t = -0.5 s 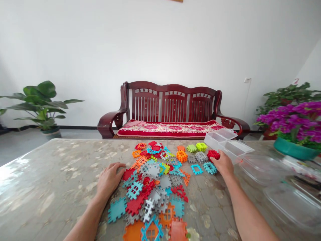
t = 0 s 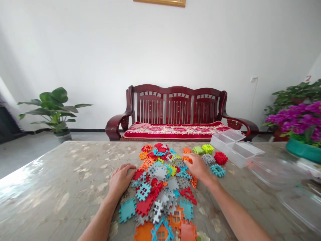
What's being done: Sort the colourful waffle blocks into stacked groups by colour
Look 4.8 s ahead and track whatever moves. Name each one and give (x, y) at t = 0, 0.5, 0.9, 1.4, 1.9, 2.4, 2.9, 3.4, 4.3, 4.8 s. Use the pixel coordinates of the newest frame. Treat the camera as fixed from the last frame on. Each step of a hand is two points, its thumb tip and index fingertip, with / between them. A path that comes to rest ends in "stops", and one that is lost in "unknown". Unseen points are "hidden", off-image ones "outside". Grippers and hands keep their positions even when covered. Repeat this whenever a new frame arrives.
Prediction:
red solid waffle block: (162, 150) (161, 149) (161, 152) (182, 172) (181, 172) (220, 152) (221, 156) stops
blue open-centre waffle block: hidden hidden hidden hidden hidden hidden hidden (181, 172) (181, 172) (170, 168)
right hand: (186, 160)/(183, 155) (162, 154)/(160, 149) (164, 153)/(161, 151) (184, 170)/(181, 163) (183, 177)/(180, 167) (217, 153)/(220, 150) (219, 155)/(225, 154) (186, 165)/(184, 165) (170, 175)/(170, 167) (170, 175)/(169, 168)

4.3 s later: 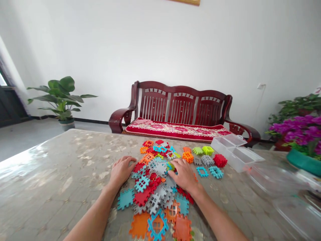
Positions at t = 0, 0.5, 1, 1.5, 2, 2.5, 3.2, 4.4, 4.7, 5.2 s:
blue open-centre waffle block: (170, 165) (170, 165) (177, 168) (178, 167) (199, 166) (202, 170) hidden (202, 171) stops
right hand: (170, 171)/(169, 164) (169, 171)/(169, 165) (183, 170)/(177, 164) (179, 170)/(177, 163) (198, 169)/(203, 159) (202, 172)/(207, 162) (187, 170)/(187, 167) (189, 170)/(184, 169) (178, 174)/(178, 168) (178, 174)/(177, 167)

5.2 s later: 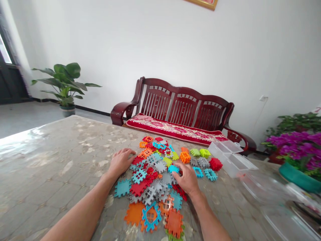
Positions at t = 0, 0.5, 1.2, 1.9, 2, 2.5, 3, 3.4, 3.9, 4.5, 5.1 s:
blue solid waffle block: (174, 169) (188, 160) (198, 171) stops
blue arch-frame waffle block: (151, 215) (151, 215) (151, 215) (151, 215) (151, 215) (151, 215) (151, 215) (151, 215) (151, 211) (151, 204) (151, 204)
dark orange solid waffle block: (174, 222) (174, 222) (174, 222) (174, 222) (174, 222) (174, 222) (174, 222) (174, 222) (174, 210) (174, 198) (178, 201)
orange window waffle block: (167, 204) (167, 204) (167, 204) (167, 204) (167, 204) (167, 204) (167, 204) (167, 204) (166, 202) (166, 201) (168, 198)
right hand: (174, 172)/(174, 165) (187, 164)/(191, 158) (197, 171)/(202, 170) (197, 174)/(201, 171) (197, 173)/(200, 170) (178, 181)/(177, 172) (173, 186)/(173, 172) (169, 190)/(170, 172) (150, 237)/(148, 193) (172, 193)/(166, 181) (170, 188)/(159, 183)

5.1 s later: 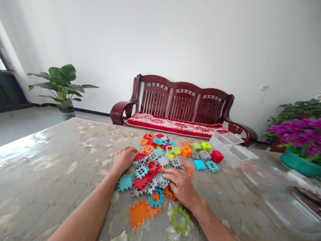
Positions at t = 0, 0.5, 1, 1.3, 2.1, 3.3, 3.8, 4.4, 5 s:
grey window waffle block: (162, 181) (178, 167) (181, 169) (182, 170) (206, 153) (201, 153) stops
right hand: (173, 181)/(162, 177) (185, 166)/(182, 162) (183, 176)/(180, 163) (184, 175)/(180, 163) (205, 153)/(209, 149) (204, 156)/(203, 149) (203, 156)/(203, 151) stops

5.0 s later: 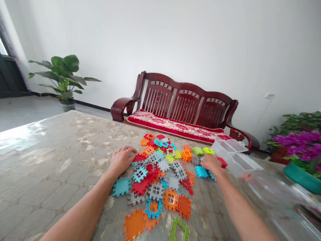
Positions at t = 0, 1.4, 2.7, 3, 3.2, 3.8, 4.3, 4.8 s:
grey window waffle block: (202, 159) hidden (203, 160) (203, 159) (204, 157) (206, 153) (206, 160) (206, 160)

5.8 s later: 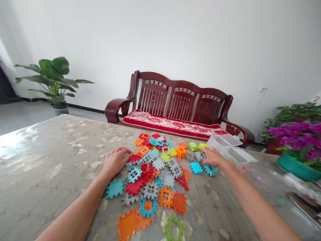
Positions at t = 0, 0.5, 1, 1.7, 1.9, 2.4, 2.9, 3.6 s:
right hand: (205, 163)/(199, 148) (204, 161)/(195, 151) (207, 161)/(196, 150) (194, 183)/(187, 174) (194, 181)/(188, 174) (193, 180)/(187, 174) stops

